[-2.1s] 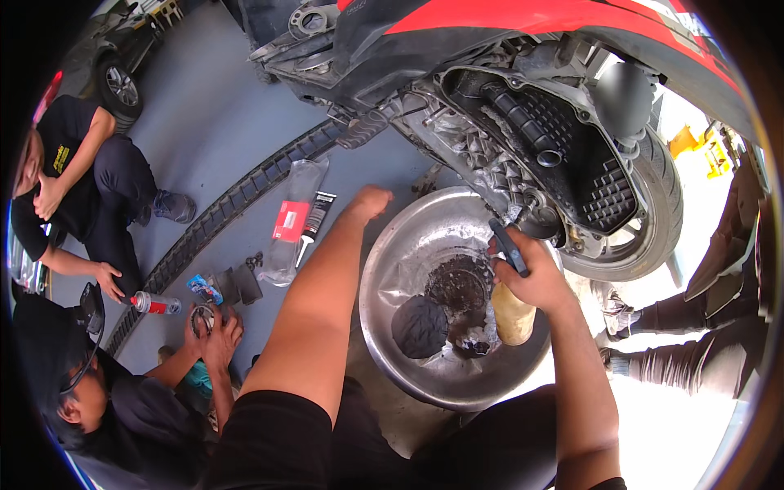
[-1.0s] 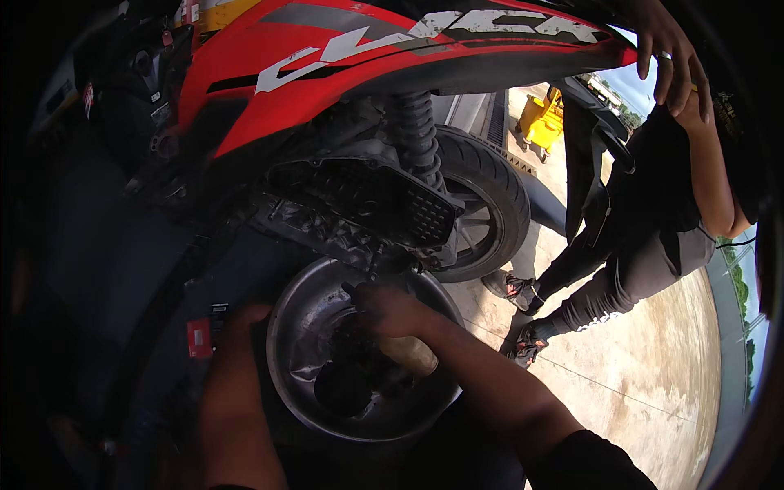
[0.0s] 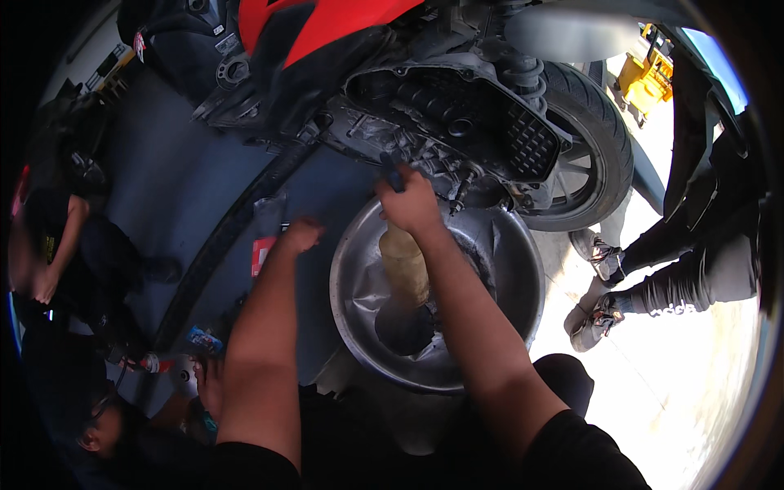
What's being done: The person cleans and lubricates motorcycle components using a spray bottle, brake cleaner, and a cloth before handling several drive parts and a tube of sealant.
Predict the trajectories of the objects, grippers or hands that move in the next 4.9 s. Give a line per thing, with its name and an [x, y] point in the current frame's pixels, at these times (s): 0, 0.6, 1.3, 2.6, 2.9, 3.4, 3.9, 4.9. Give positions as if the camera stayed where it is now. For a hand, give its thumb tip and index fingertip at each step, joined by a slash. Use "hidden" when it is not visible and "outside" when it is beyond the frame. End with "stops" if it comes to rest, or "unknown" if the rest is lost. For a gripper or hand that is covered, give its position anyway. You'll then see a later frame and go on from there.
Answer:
yellowish spray bottle with blue trigger: [403, 251] [404, 260] [408, 264] [370, 252] [375, 263] [380, 260] [395, 250] [436, 291]
left hand: [323, 227]/[320, 234] [329, 227]/[329, 222] [318, 231]/[313, 226] [291, 231]/[287, 215] [271, 211]/[266, 172] [273, 186]/[256, 152] [273, 188]/[269, 165] [259, 198]/[244, 180]
right hand: [379, 185]/[385, 181] [382, 204]/[391, 181] [378, 197]/[389, 169] [357, 188]/[362, 182] [362, 197]/[365, 192] [364, 209]/[364, 206] [363, 196]/[373, 183] [436, 229]/[441, 214]

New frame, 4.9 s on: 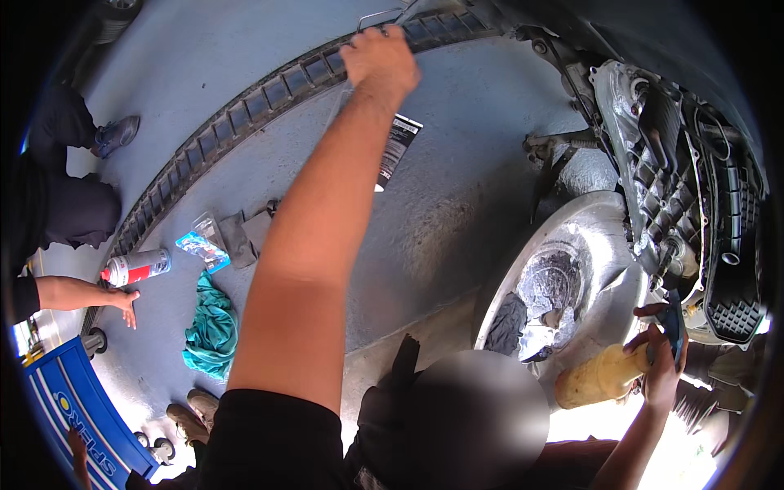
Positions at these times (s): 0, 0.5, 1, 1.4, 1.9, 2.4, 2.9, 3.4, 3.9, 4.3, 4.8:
yellowish spray bottle with blue trigger: [612, 371] [613, 398] [620, 400] [635, 414] [652, 387] [646, 401] [655, 384] [615, 356] [614, 365] [625, 384] [603, 313]
left hand: [407, 65]/[392, 27] [493, 41]/[476, 6] [483, 42]/[464, 8] [548, 82]/[532, 56] [521, 84]/[499, 38] [467, 37]/[447, 6] [518, 83]/[501, 47] [495, 119]/[490, 106] [585, 166]/[581, 145] [635, 191]/[635, 155] [655, 170]/[647, 159]
right hand: [659, 327]/[658, 300] [671, 365]/[665, 344] [675, 377]/[667, 349] [665, 410]/[664, 384] [643, 406]/[655, 372] [642, 407]/[647, 381] [652, 380]/[661, 352] [644, 291]/[639, 283] [668, 287]/[653, 279] [667, 318]/[660, 313] [657, 241]/[651, 241]

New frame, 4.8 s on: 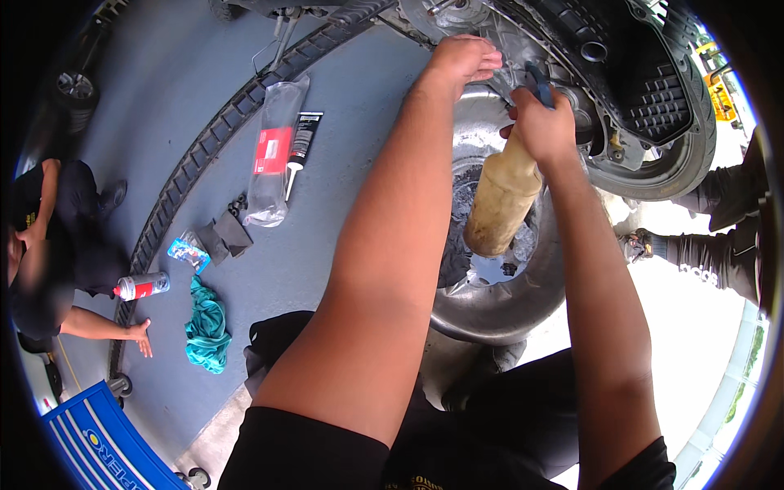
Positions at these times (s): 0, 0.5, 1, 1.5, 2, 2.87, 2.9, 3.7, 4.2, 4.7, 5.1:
yellowish spray bottle with blue trigger: [506, 184] [483, 147] [509, 202] [563, 240] [538, 198] [524, 168] [520, 166] [572, 221] [514, 207] [549, 166] [532, 207]
left hand: [492, 47]/[492, 46] [449, 43]/[456, 48] [489, 27]/[489, 20] [524, 31]/[572, 60] outside/[476, 2] outside outside outside [359, 4]/outside outside [405, 21]/outside
right hand: [515, 93]/[516, 99] [475, 50]/[480, 56] [533, 116]/[530, 118] [576, 159]/[576, 163] [534, 115]/[535, 119] [497, 97]/[502, 98] [494, 95]/[498, 96] [558, 136]/[557, 141] [494, 125]/[501, 108] [540, 86]/[539, 87] [528, 112]/[532, 101]

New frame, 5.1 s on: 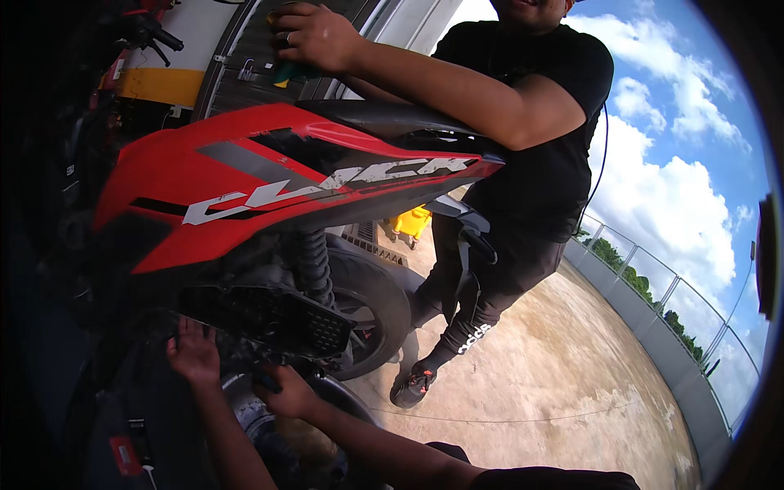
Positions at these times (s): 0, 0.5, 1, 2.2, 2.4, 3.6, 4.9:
yellowish spray bottle with blue trigger: [294, 435] [275, 419] [229, 419] [234, 426] [245, 431] [301, 445] [309, 446]
left hand: [168, 340]/[184, 310] [156, 336]/[172, 309] [179, 398]/[178, 391] [199, 454]/[187, 442] [202, 452]/[189, 442] [207, 449]/[190, 435] [211, 466]/[194, 451]
right hand: [256, 384]/[257, 372] [243, 378]/[240, 371] [211, 355]/[204, 359] [223, 369]/[220, 371] [231, 369]/[230, 373] [289, 394]/[289, 396] [303, 394]/[308, 396]

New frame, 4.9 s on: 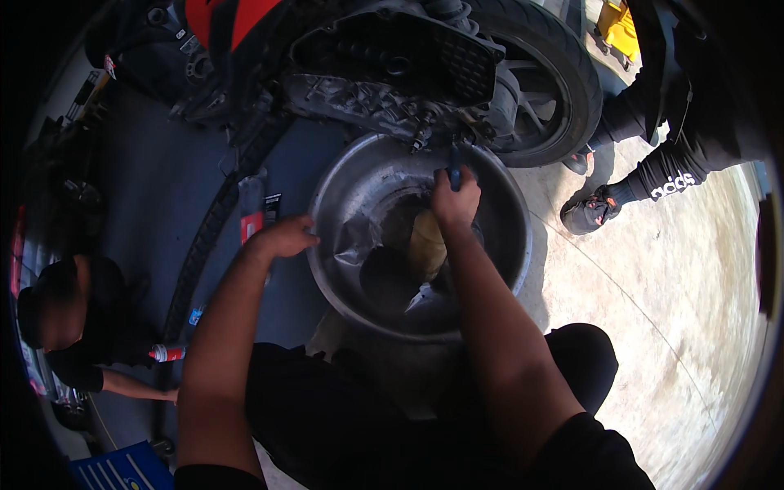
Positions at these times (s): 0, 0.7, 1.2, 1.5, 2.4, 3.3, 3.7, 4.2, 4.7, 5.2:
yellowish spray bottle with blue trigger: [430, 235] [427, 240] [427, 232] [401, 228] [388, 198] [601, 255] [571, 250] stops
left hand: [318, 241]/[310, 225] [313, 245]/[306, 232] [318, 242]/[309, 230] [314, 245]/[307, 232] [318, 230]/[310, 219] [322, 203]/[313, 184] [298, 218]/[294, 210] [310, 205]/[305, 198] [306, 205]/[301, 199] [288, 214]/[282, 211]
right hand: [442, 169]/[452, 174] [436, 172]/[442, 177] [418, 170]/[428, 169] [386, 161]/[397, 161] [368, 127]/[376, 131] [626, 221]/[632, 206] [594, 237]/[602, 228] [598, 310]/[605, 308] [445, 227]/[448, 220] [445, 300]/[421, 268]

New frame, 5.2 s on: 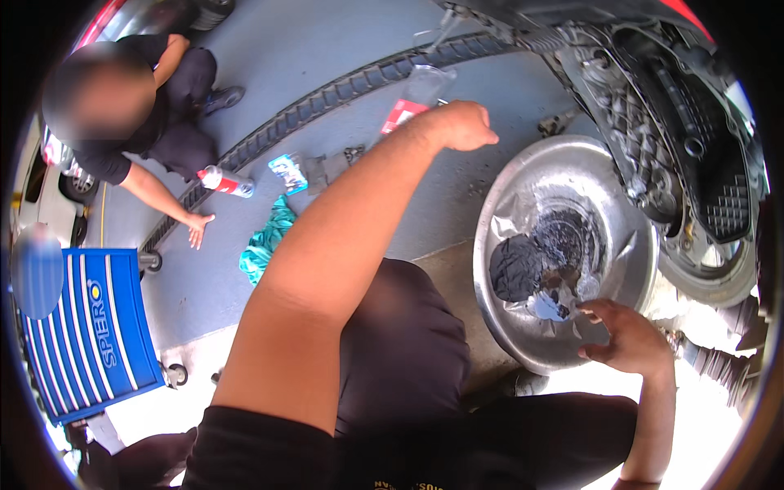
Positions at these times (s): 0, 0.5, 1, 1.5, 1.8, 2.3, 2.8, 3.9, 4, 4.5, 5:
teal cloth: [266, 243] [266, 243] [291, 243] [316, 199] [480, 103] [547, 169] [450, 118] [456, 146] [422, 124] [453, 182] [322, 149]
left hand: [492, 143]/[480, 132] [354, 286]/[350, 278] [250, 249]/[248, 241] [240, 177]/[263, 162] [462, 140]/[442, 93] [524, 226]/[530, 204] [421, 104]/[423, 103] [361, 208]/[413, 149] [401, 184]/[391, 117] [429, 209]/[447, 159] [318, 141]/[331, 132]
right hand: [585, 354]/[585, 309] [599, 319]/[602, 286] [497, 257]/[494, 241] [258, 201]/[238, 203] [436, 116]/[417, 107] [532, 153]/[550, 138] [409, 120]/[438, 100] [472, 134]/[477, 128] [413, 132]/[437, 118] [484, 151]/[427, 130] [304, 214]/[322, 198]

